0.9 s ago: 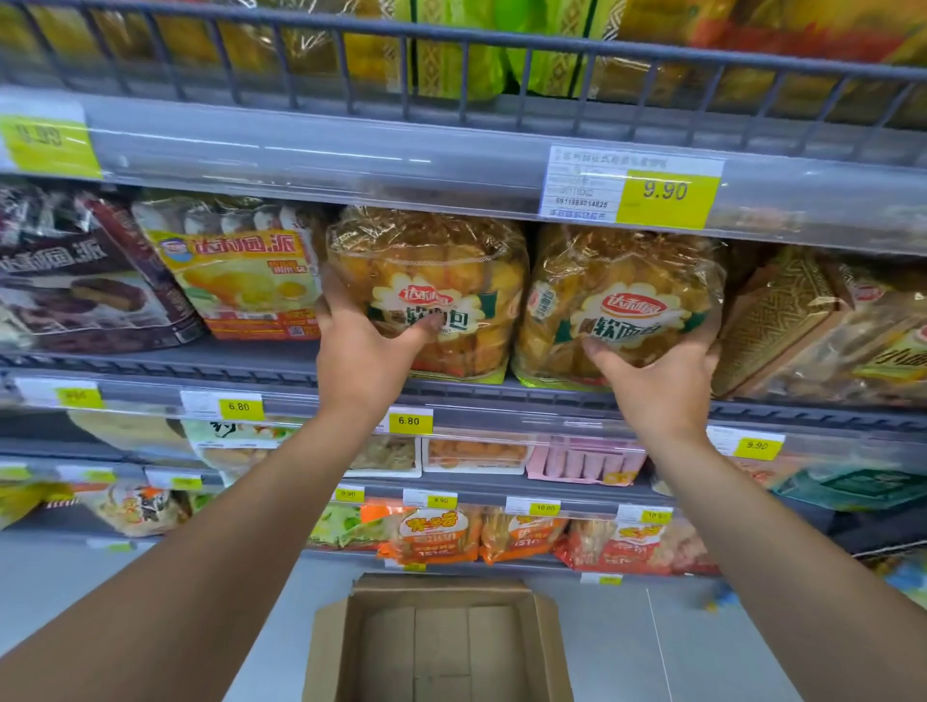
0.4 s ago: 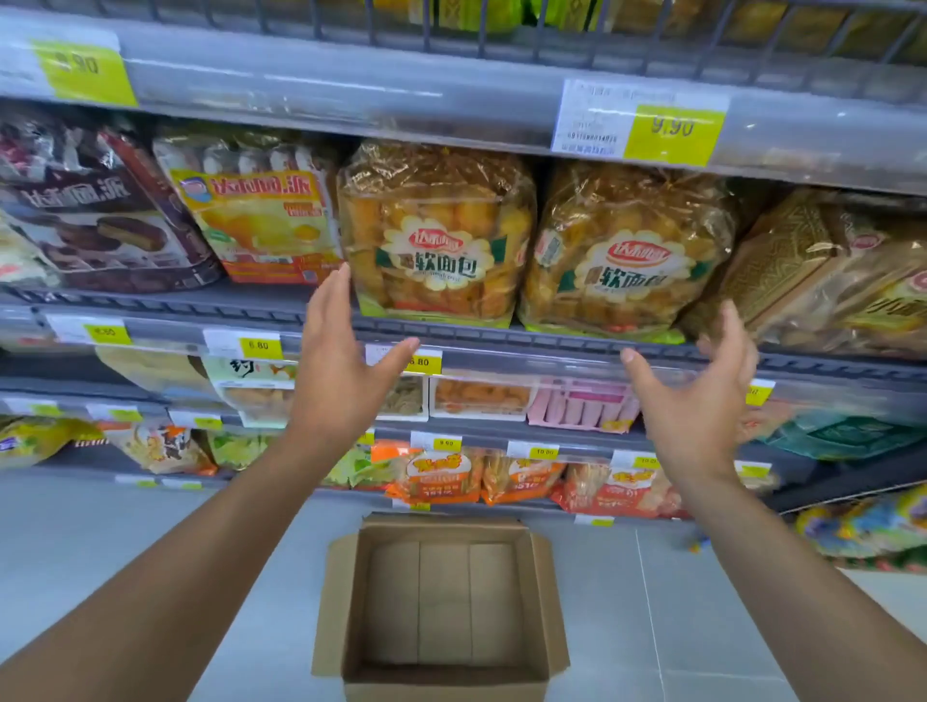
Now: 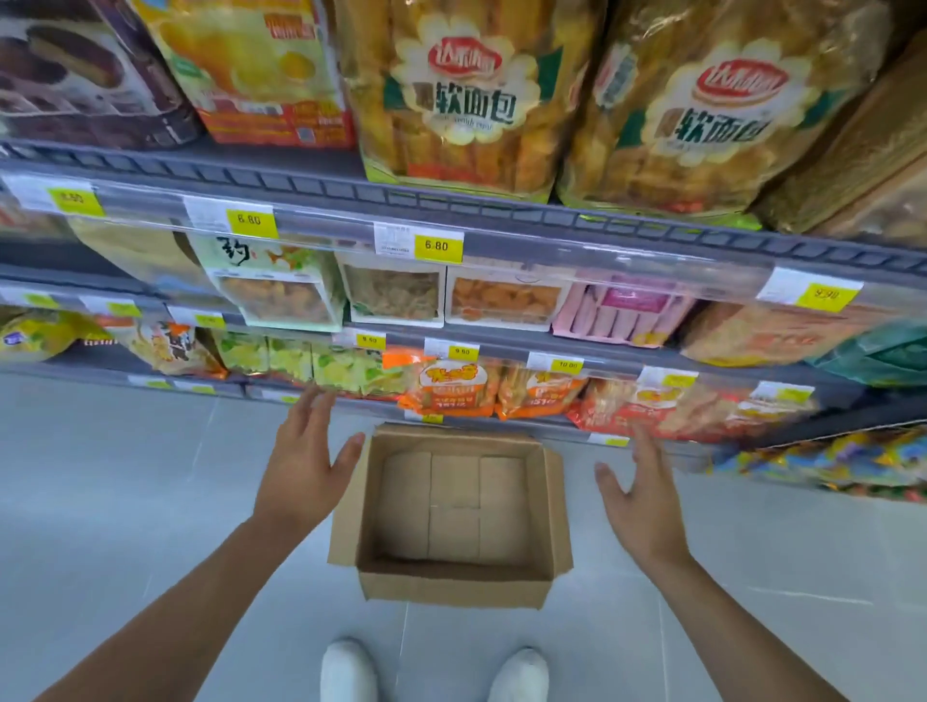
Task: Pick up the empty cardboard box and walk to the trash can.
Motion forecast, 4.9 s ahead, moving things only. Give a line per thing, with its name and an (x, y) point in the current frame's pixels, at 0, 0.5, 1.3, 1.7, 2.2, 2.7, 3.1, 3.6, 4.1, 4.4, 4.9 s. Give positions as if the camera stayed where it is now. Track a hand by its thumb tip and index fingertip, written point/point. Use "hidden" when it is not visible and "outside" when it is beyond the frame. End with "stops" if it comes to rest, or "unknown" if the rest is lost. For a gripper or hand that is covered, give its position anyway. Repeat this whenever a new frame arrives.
open empty cardboard box: (453, 512) (453, 512) (442, 514) (423, 537) hidden hidden hidden hidden hidden hidden hidden
left hand: (356, 433)/(331, 391) (357, 524)/(345, 486) (354, 532)/(344, 481) (316, 556)/(293, 478) outside unknown
right hand: (601, 464)/(634, 419) (529, 529)/(552, 484) (549, 546)/(556, 487) (582, 556)/(587, 473) (703, 631)/(694, 448) unknown

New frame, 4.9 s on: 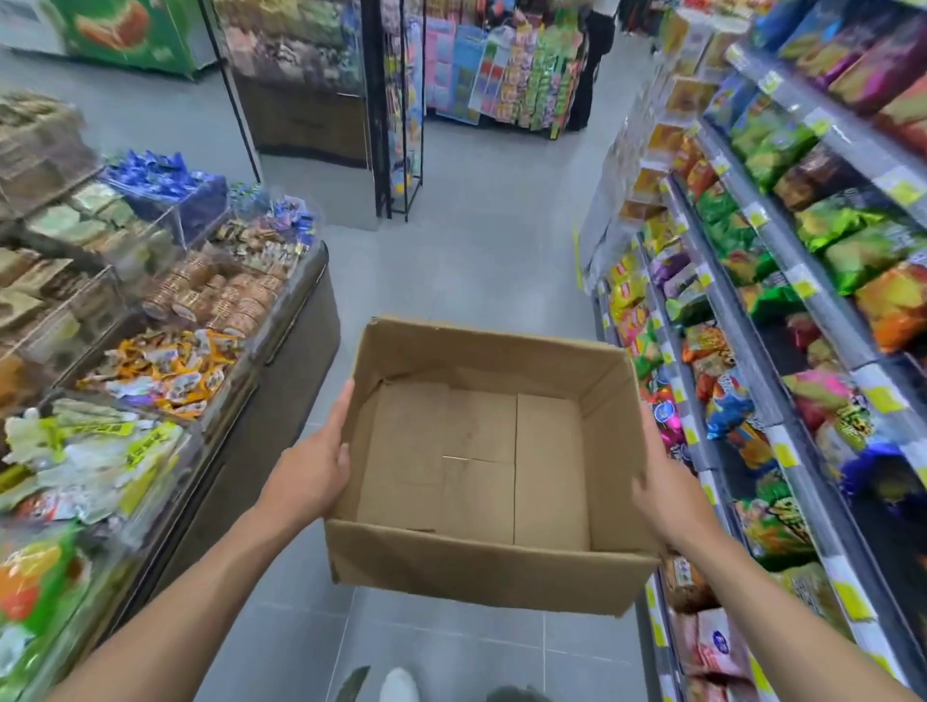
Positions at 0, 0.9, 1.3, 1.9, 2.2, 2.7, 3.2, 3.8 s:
open empty cardboard box: (490, 463) (497, 209) (464, 159) (419, 119) (411, 121) (402, 174) (392, 240) (393, 280)
left hand: (345, 442)/(346, 373) (414, 212)/(408, 167) (393, 168)/(385, 131) (368, 138)/(348, 110) (385, 151)/(362, 125) (400, 206)/(378, 194) (397, 273)/(377, 264) (389, 309)/(372, 303)
right hand: (639, 481)/(648, 399) (576, 214)/(573, 165) (534, 158)/(525, 118) (458, 105)/(445, 77) (437, 107)/(415, 83) (416, 158)/(394, 143) (409, 221)/(389, 210) (407, 259)/(388, 252)

